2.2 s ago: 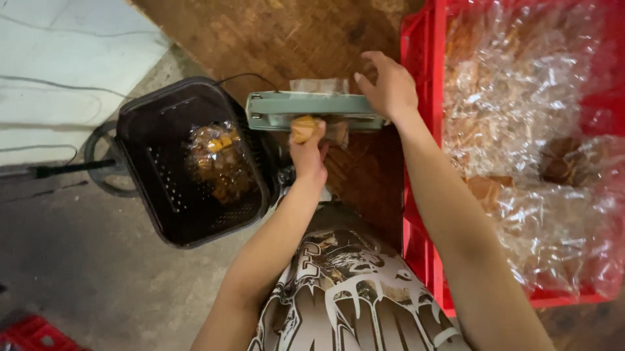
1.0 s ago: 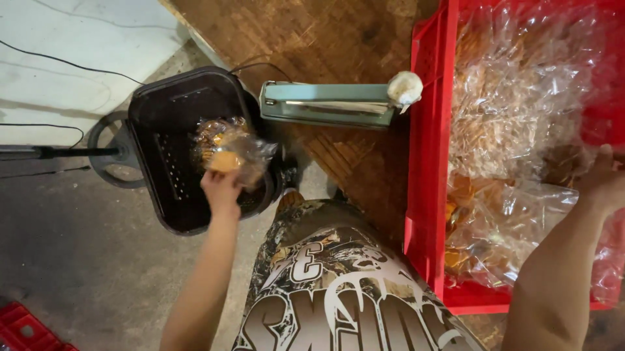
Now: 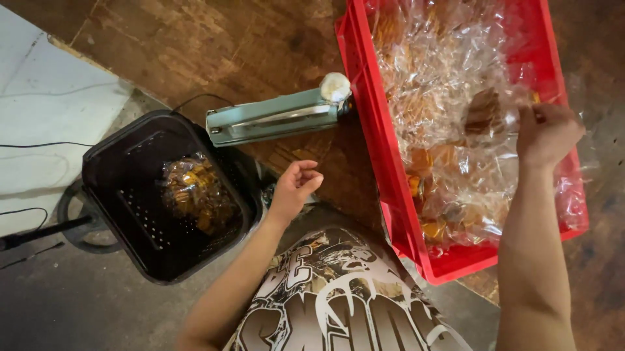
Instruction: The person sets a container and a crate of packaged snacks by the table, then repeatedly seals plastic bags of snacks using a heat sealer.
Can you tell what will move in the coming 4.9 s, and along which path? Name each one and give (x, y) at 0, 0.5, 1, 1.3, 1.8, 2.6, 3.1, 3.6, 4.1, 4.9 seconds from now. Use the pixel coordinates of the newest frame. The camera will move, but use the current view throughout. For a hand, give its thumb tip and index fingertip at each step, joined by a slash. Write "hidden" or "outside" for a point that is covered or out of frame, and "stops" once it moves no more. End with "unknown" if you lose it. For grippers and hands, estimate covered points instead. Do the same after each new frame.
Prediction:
clear bag of dark brown snacks: (493, 113) (390, 153) (334, 150) (276, 131) (270, 129) (269, 125) (276, 121) (286, 166) (200, 184) (188, 190)
clear bag of round brown biscuits: hidden (496, 114) (496, 114) (496, 114) (496, 114) (496, 114) (496, 114) (500, 110) (510, 119) (376, 162)
left hand: (319, 180)/(316, 166) (374, 166)/(380, 156) (330, 155)/(331, 149) (285, 142)/(276, 136) (280, 140)/(273, 136) (282, 142)/(277, 139) (291, 130)/(287, 130) (301, 175)/(299, 165) (215, 199)/(205, 189) (372, 166)/(367, 146)
right hand: (526, 118)/(529, 115) (456, 142)/(453, 142) (405, 128)/(404, 90) (371, 84)/(367, 59) (297, 69)/(301, 56) (306, 75)/(309, 61) (343, 71)/(342, 61) (520, 121)/(529, 119) (548, 121)/(549, 121) (401, 175)/(392, 140)

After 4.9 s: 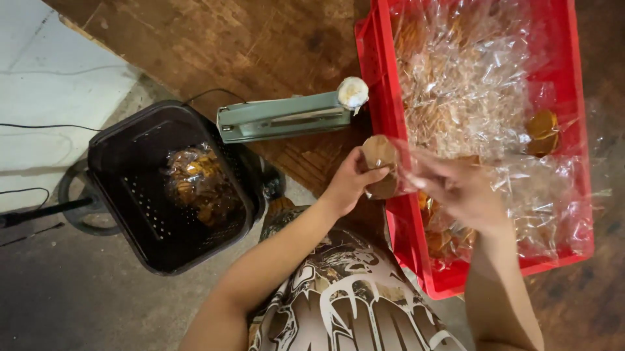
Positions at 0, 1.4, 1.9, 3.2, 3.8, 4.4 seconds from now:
clear bag of round brown biscuits: (391, 168) (310, 121) (306, 121) (305, 120) (328, 159) (200, 179)
clear bag of golden brown biscuits: hidden hidden hidden hidden (534, 186) (546, 156)
left hand: (385, 171)/(380, 151) (307, 132)/(300, 131) (301, 132)/(297, 130) (312, 125)/(305, 127) (326, 174)/(311, 156) (223, 185)/(220, 179)
right hand: (418, 183)/(412, 148) (330, 67)/(341, 66) (327, 66)/(330, 58) (366, 59)/(379, 38) (548, 174)/(567, 171) (572, 166)/(577, 162)

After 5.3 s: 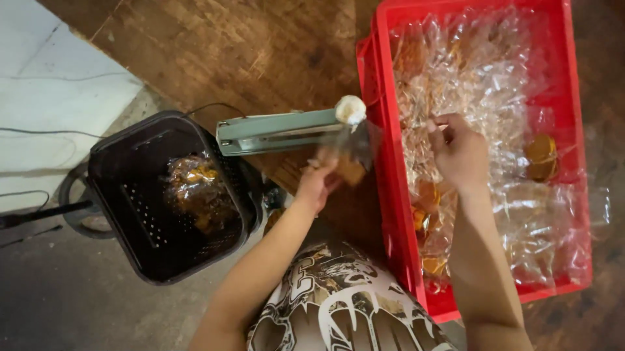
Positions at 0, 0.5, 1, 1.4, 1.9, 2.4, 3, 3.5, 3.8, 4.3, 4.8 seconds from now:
clear bag of golden brown biscuits: (347, 156) (301, 136) (302, 138) (301, 138) (310, 134) (339, 170) (198, 191) hidden hidden hidden hidden
clear bag of yellow and tan biscuits: hidden hidden hidden hidden hidden hidden (536, 197) (550, 184) (438, 174) (369, 167) (305, 132)
left hand: (334, 161)/(333, 153) (295, 148)/(290, 142) (296, 149)/(295, 147) (297, 148)/(296, 148) (320, 138)/(309, 135) (335, 179)/(331, 164) (212, 212)/(210, 205) (303, 192)/(304, 174) (389, 196)/(394, 171) (360, 171)/(364, 163) (309, 137)/(299, 134)
right hand: (429, 124)/(436, 123) (336, 88)/(332, 79) (326, 86)/(330, 75) (326, 84)/(330, 75) (389, 101)/(395, 86) (531, 209)/(549, 207) (547, 215)/(547, 215) (579, 205)/(582, 207) (512, 181)/(514, 181) (400, 160)/(403, 142) (368, 90)/(368, 77)

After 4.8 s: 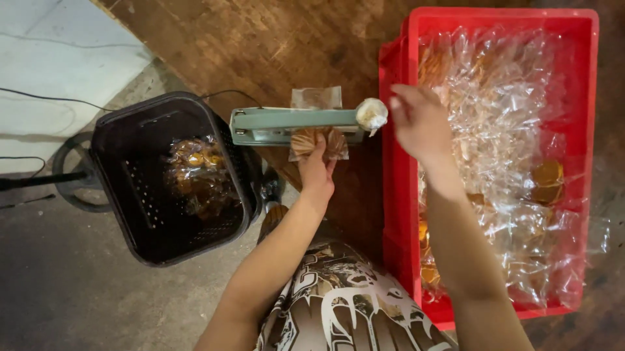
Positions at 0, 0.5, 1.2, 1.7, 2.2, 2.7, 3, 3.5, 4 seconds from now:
clear bag of yellow and tan biscuits: (318, 134) (316, 132) (315, 131) (316, 131) (318, 126) (359, 170) (315, 164) (216, 173) (216, 173)
clear bag of bright yellow biscuits: hidden hidden hidden hidden hidden (542, 213) (540, 215) (541, 213) (480, 173)
left hand: (322, 139)/(313, 135) (319, 142)/(314, 137) (317, 147)/(316, 145) (318, 149)/(314, 147) (321, 135)/(316, 137) (344, 179)/(343, 173) (295, 181)/(296, 170) (220, 192)/(217, 188) (393, 191)/(392, 159)
right hand: (393, 102)/(395, 88) (348, 79)/(348, 71) (348, 78)/(350, 73) (350, 79)/(354, 76) (381, 90)/(382, 75) (553, 219)/(582, 214) (560, 233)/(569, 233) (574, 221)/(582, 220) (537, 186)/(536, 187)

